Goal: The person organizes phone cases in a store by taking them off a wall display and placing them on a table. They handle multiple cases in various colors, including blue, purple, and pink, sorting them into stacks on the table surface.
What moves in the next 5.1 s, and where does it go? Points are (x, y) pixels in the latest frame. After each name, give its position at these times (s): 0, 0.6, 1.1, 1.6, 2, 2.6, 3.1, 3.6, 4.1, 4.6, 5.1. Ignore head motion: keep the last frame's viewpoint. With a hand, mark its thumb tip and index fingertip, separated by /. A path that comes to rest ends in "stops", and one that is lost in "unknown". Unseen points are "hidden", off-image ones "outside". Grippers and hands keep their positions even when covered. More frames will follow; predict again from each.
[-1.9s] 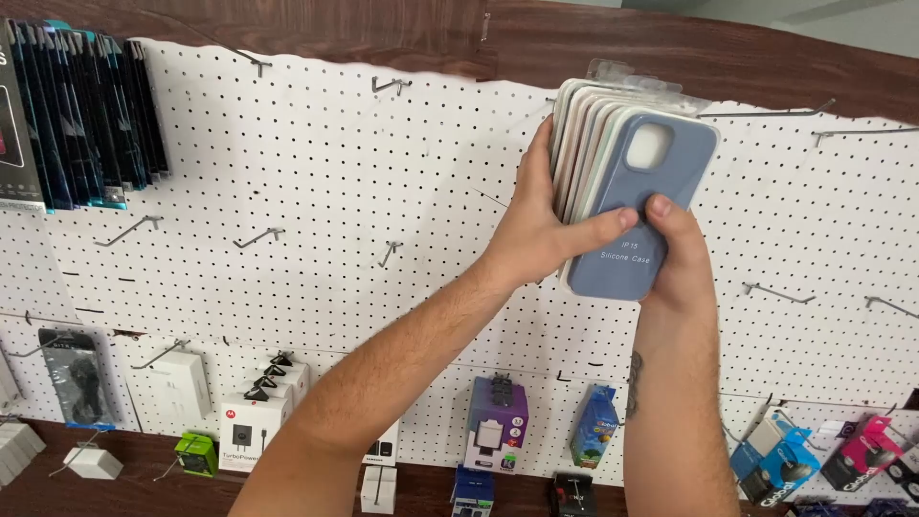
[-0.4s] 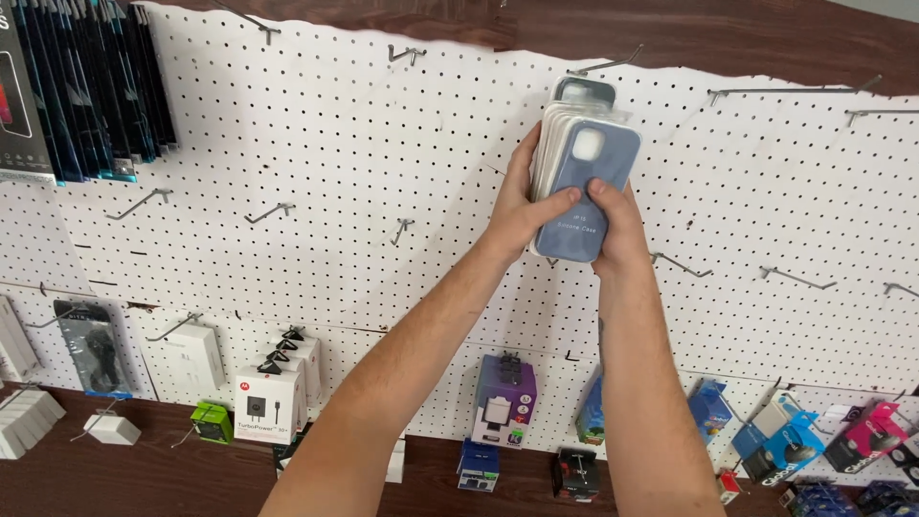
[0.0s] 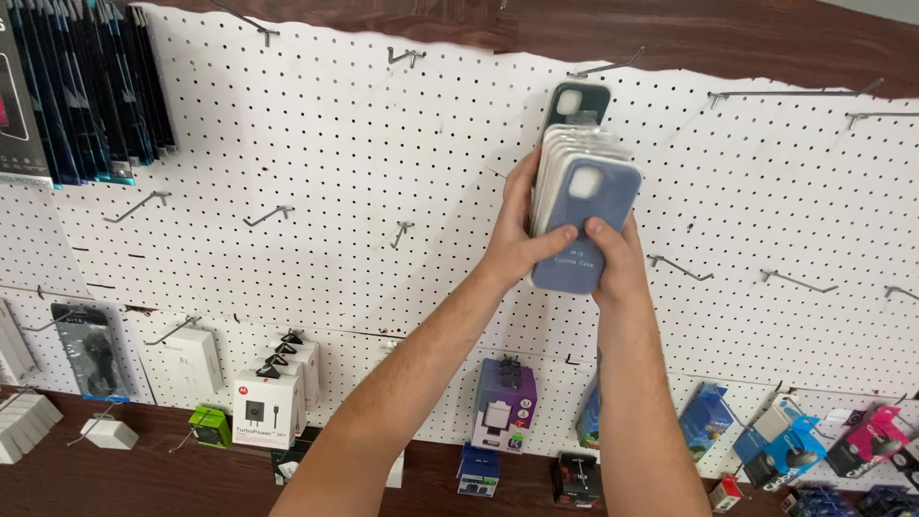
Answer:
blue silicone phone case: (584, 225) (623, 228) (629, 199) (612, 198) (585, 204) (559, 248) (570, 278) (639, 208) (611, 189) (568, 251) (596, 313)
turquoise silicone phone case: hidden hidden (575, 276) (564, 289) (550, 288) (536, 328) (534, 354) (571, 306) (562, 288) (539, 335) (550, 395)
pink silicone phone case: hidden hidden (622, 101) (578, 119) (559, 133) (548, 174) (562, 194) (636, 123) (612, 108) (588, 164) (588, 164)
black silicone phone case: hidden hidden (630, 63) (598, 92) (584, 104) (578, 127) (578, 127) (578, 127) hidden hidden hidden
left hand: (583, 231)/(541, 144) (609, 248)/(571, 117) (610, 207)/(571, 81) (602, 201)/(563, 106) (591, 215)/(553, 127) (564, 250)/(533, 165) (562, 296)/(541, 174) (613, 217)/(610, 102) (593, 190)/(586, 112) (562, 250)/(533, 182) (586, 337)/(573, 240)
right hand: (584, 222)/(596, 186) (614, 230)/(638, 165) (631, 202)/(657, 132) (625, 195)/(625, 157) (588, 189)/(600, 163) (555, 240)/(589, 187) (564, 282)/(623, 198) (641, 208)/(692, 141) (619, 184)/(634, 148) (556, 234)/(603, 197) (596, 321)/(647, 267)

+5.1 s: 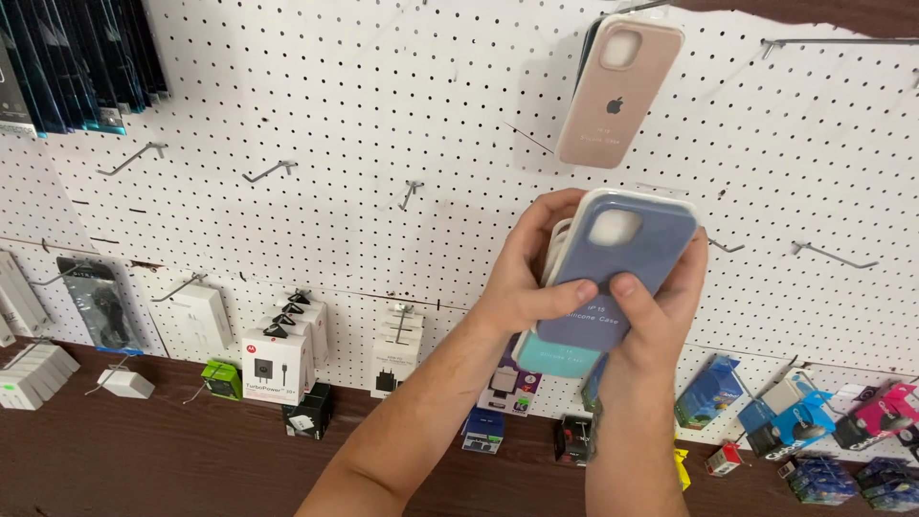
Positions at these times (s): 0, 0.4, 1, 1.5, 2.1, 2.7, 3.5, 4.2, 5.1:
blue silicone phone case: (613, 270) (720, 241) (765, 192) (680, 117) (666, 124) (615, 69) (615, 69) hidden hidden
turquoise silicone phone case: (557, 353) (613, 316) (546, 237) (544, 268) (560, 279) (575, 229) (542, 228) (561, 228) (578, 227)
maroon silicone phone case: hidden hidden (550, 145) (550, 151) (569, 168) (643, 143) (656, 122) (597, 85) (597, 85)
gray-blue silicone phone case: hidden hidden hidden (561, 179) (576, 198) hidden hidden (567, 140) (660, 109)
brown silicone phone case: hidden hidden hidden (549, 192) (568, 210) (578, 146) (526, 149) (557, 150) (571, 157)
left hand: (599, 296)/(590, 195) (652, 276)/(661, 190) (560, 269)/(527, 220) (559, 301)/(524, 217) (567, 313)/(544, 227) (589, 270)/(554, 190) (559, 262)/(528, 202) (580, 269)/(541, 202) (588, 263)/(564, 202)
right hand: (610, 281)/(668, 225) (706, 263)/(784, 197) (779, 213)/(801, 165) (689, 92)/(705, 60) (682, 97)/(749, 15) (650, 196)/(616, 198) (695, 93)/(691, 103) (657, 134)/(627, 134) (747, 36)/(717, 77)

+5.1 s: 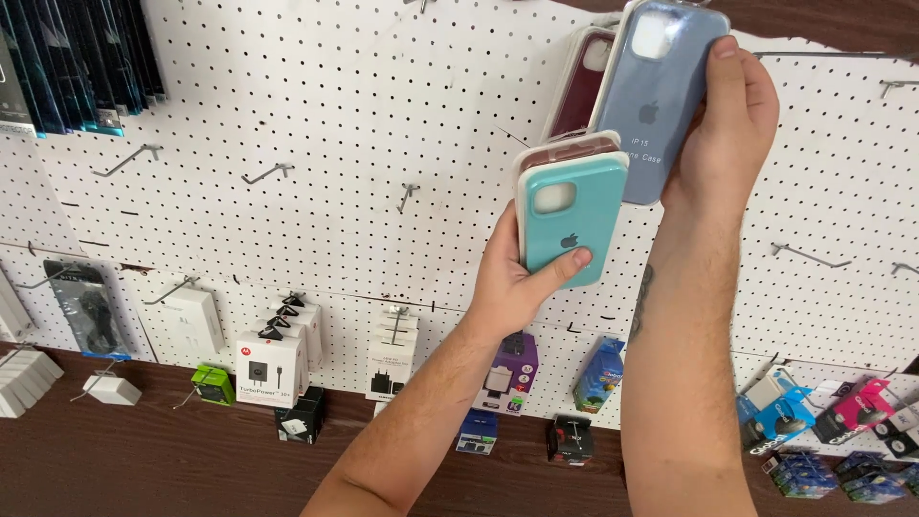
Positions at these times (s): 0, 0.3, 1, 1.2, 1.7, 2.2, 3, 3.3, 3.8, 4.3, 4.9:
turquoise silicone phone case: (572, 223) (560, 218) (546, 190) (524, 185) (516, 188) (518, 189) (596, 175) (637, 124) (633, 99) (603, 104) (595, 151)
gray-blue silicone phone case: (653, 103) (637, 111) (596, 85) (596, 85) (596, 85) (596, 85) hidden hidden hidden hidden hidden
brown silicone phone case: (570, 149) (560, 145) (642, 136) (651, 102) (650, 105) (638, 111) (612, 60) (612, 60) hidden hidden hidden
left hand: (582, 256)/(558, 199) (573, 246)/(547, 200) (560, 221)/(545, 187) (544, 212)/(528, 186) (539, 213)/(521, 189) (536, 217)/(521, 190) (590, 210)/(586, 164) (631, 157)/(613, 85) (625, 130)/(622, 11) (604, 129)/(582, 41) (551, 269)/(526, 210)
right hand: (729, 41)/(701, 79) (690, 57)/(688, 110) (681, 112)/(661, 144) (709, 68)/(682, 101) (698, 69)/(675, 105) (678, 70)/(680, 111) (710, 99)/(647, 116) (672, 84)/(675, 88) (667, 58)/(696, 2) (624, 72)/(649, 30) (644, 253)/(670, 211)

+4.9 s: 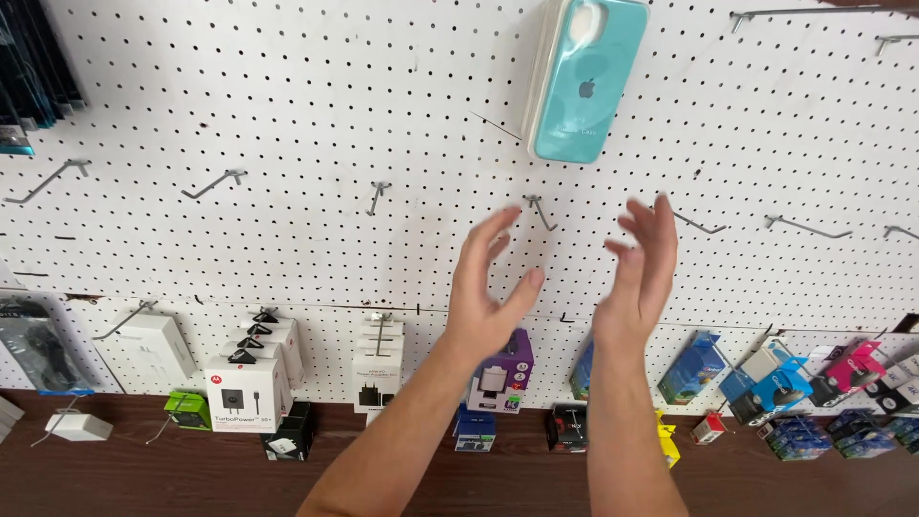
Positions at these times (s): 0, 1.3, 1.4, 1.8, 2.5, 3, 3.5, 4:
left hand: (539, 272)/(508, 209) (648, 485)/(655, 469) outside outside unknown
right hand: (639, 248)/(663, 199) outside outside outside unknown

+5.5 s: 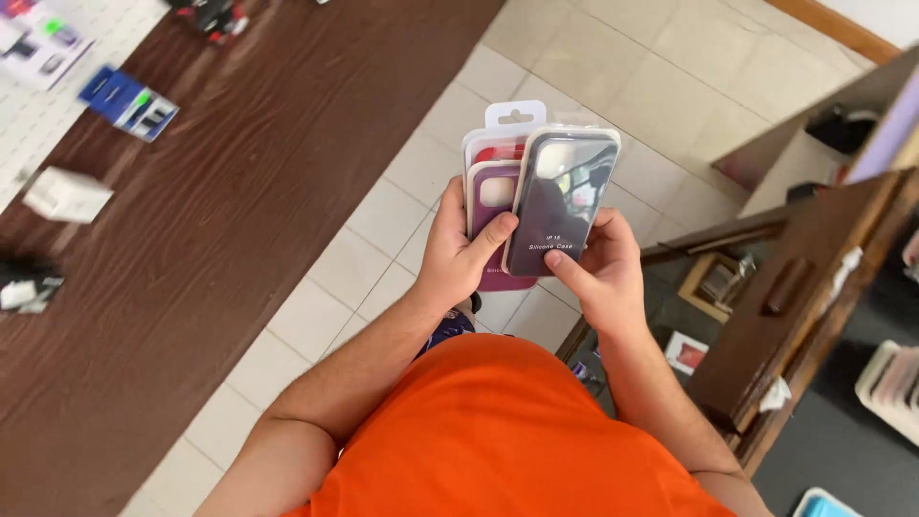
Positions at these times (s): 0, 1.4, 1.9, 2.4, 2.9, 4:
dark navy silicone phone case: (561, 203) outside hidden hidden hidden hidden
red phone case in clear box: (495, 148) outside outside outside outside hidden
purple silicone phone case: (495, 225) outside outside outside outside outside
left hand: (511, 215)/(497, 180) outside outside outside outside unknown
right hand: (547, 254)/(573, 227) outside unknown

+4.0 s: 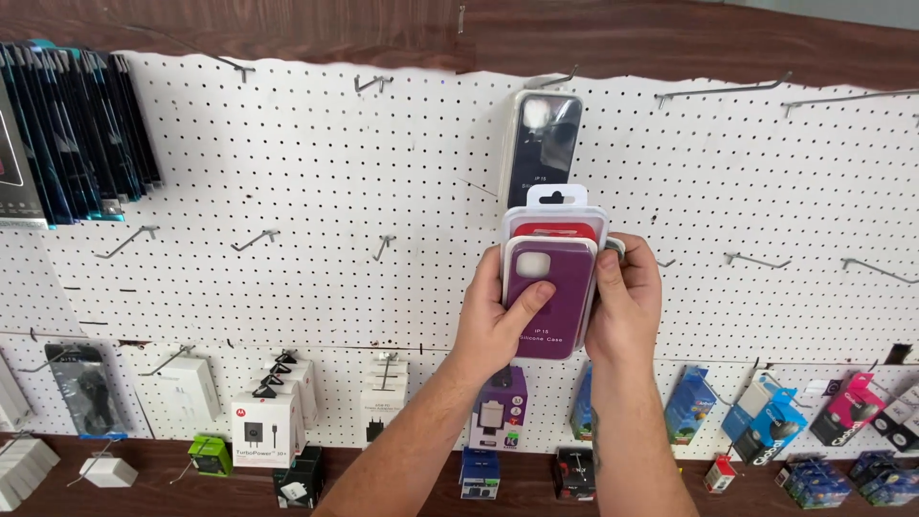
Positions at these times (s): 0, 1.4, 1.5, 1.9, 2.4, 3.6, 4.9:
dark green silicone phone case: (613, 251) (567, 160) (565, 151) (551, 112) hidden hidden hidden
red phone case in clear box: (554, 228) (511, 206) (518, 208) (550, 163) (571, 173) (557, 89) (557, 89)
purple silicone phone case: (547, 299) (513, 275) (518, 275) (539, 236) (511, 239) (564, 179) (553, 167)
left hand: (551, 284)/(535, 252) (514, 261)/(499, 251) (521, 261)/(502, 247) (539, 222)/(527, 197) (511, 219)/(516, 218) (549, 155)/(541, 127) (540, 137)/(530, 98)
right hand: (604, 250)/(597, 248) (590, 128)/(581, 142) (584, 136)/(590, 145) (607, 163)/(573, 193) (610, 101)/(590, 112) (592, 134)/(625, 79) (586, 150)/(598, 122)

